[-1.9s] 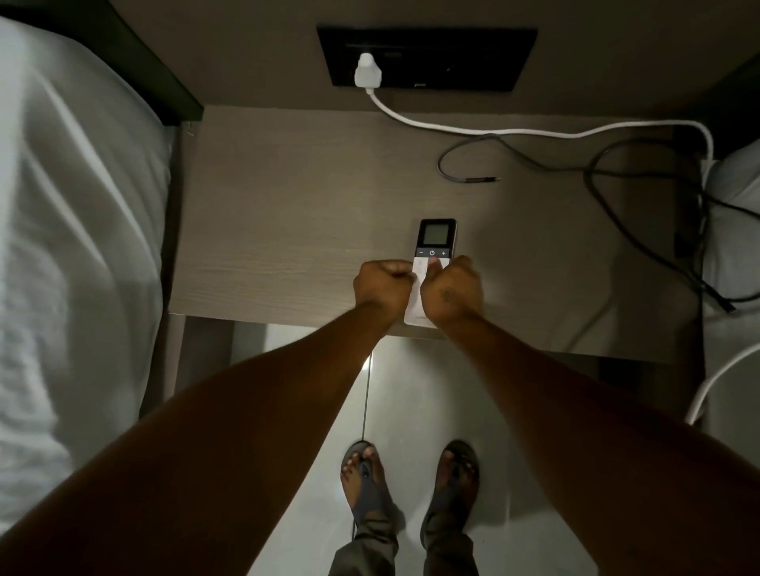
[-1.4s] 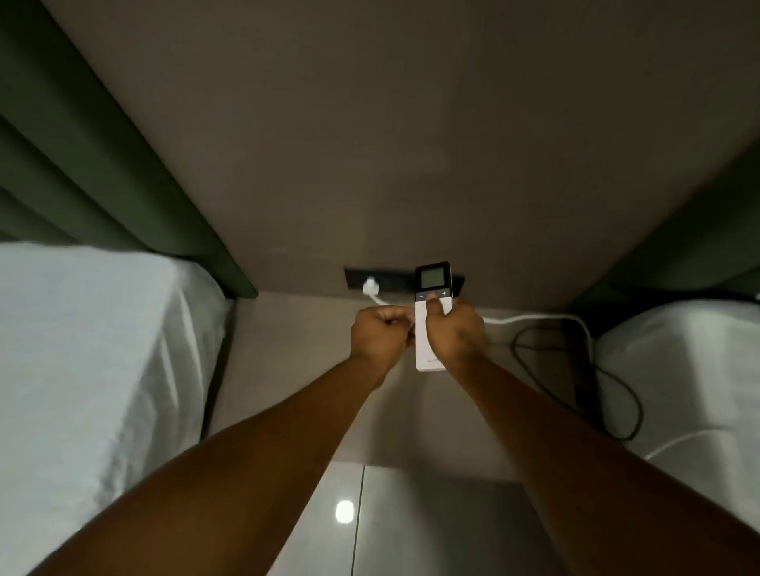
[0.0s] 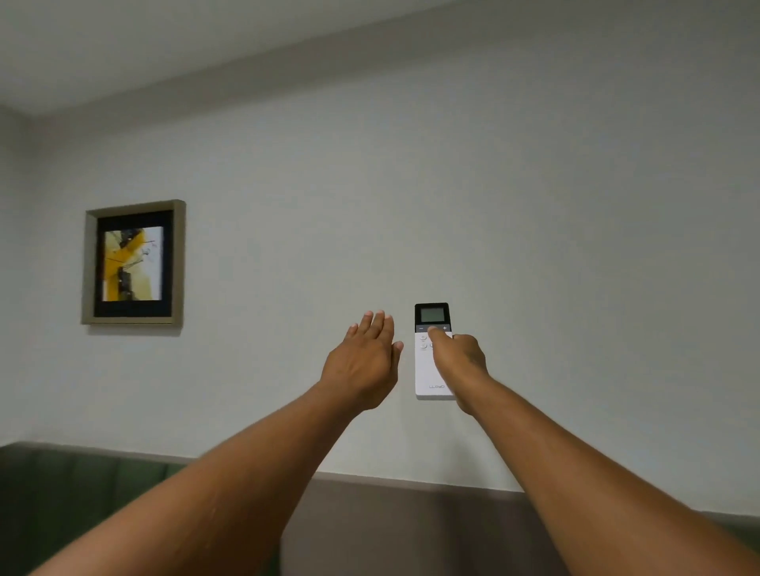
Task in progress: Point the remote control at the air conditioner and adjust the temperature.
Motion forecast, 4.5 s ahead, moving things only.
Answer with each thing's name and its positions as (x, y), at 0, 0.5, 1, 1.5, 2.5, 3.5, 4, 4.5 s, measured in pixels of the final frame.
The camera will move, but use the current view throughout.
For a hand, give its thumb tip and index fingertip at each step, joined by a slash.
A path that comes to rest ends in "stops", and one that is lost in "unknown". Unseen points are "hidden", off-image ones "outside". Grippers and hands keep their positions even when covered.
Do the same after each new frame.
white air conditioner remote with black display: (435, 350) (7, 368) hidden hidden hidden hidden hidden hidden
left hand: (387, 340)/(376, 313) outside unknown
right hand: (426, 330)/(422, 347) (15, 342)/(7, 367) unknown

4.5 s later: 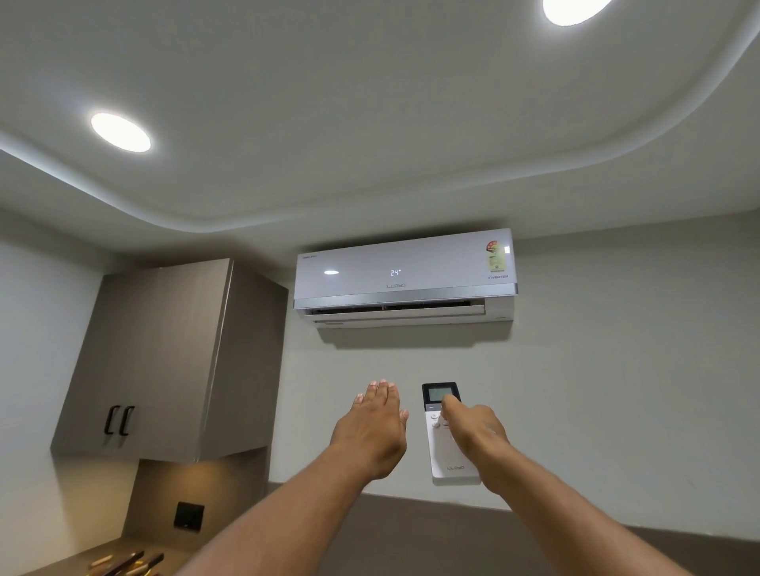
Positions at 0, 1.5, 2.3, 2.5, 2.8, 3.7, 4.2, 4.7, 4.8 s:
right hand: (449, 405)/(445, 426) (454, 403)/(449, 422) (449, 406)/(444, 425) (449, 405)/(443, 425) (448, 408)/(443, 426) (444, 421)/(440, 433) (443, 416)/(438, 430) (445, 412)/(440, 426) (453, 413)/(450, 427)

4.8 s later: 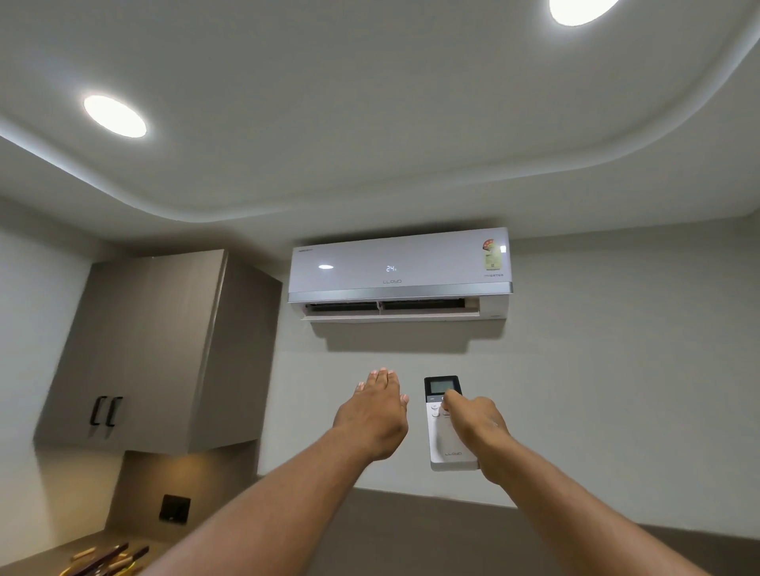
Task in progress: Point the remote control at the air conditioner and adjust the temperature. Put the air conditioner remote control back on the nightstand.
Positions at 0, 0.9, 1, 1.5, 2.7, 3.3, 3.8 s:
white air conditioner remote with black display: (448, 422) outside hidden hidden hidden hidden hidden
left hand: (402, 394)/(391, 368) outside outside unknown
right hand: (451, 406)/(447, 420) outside unknown

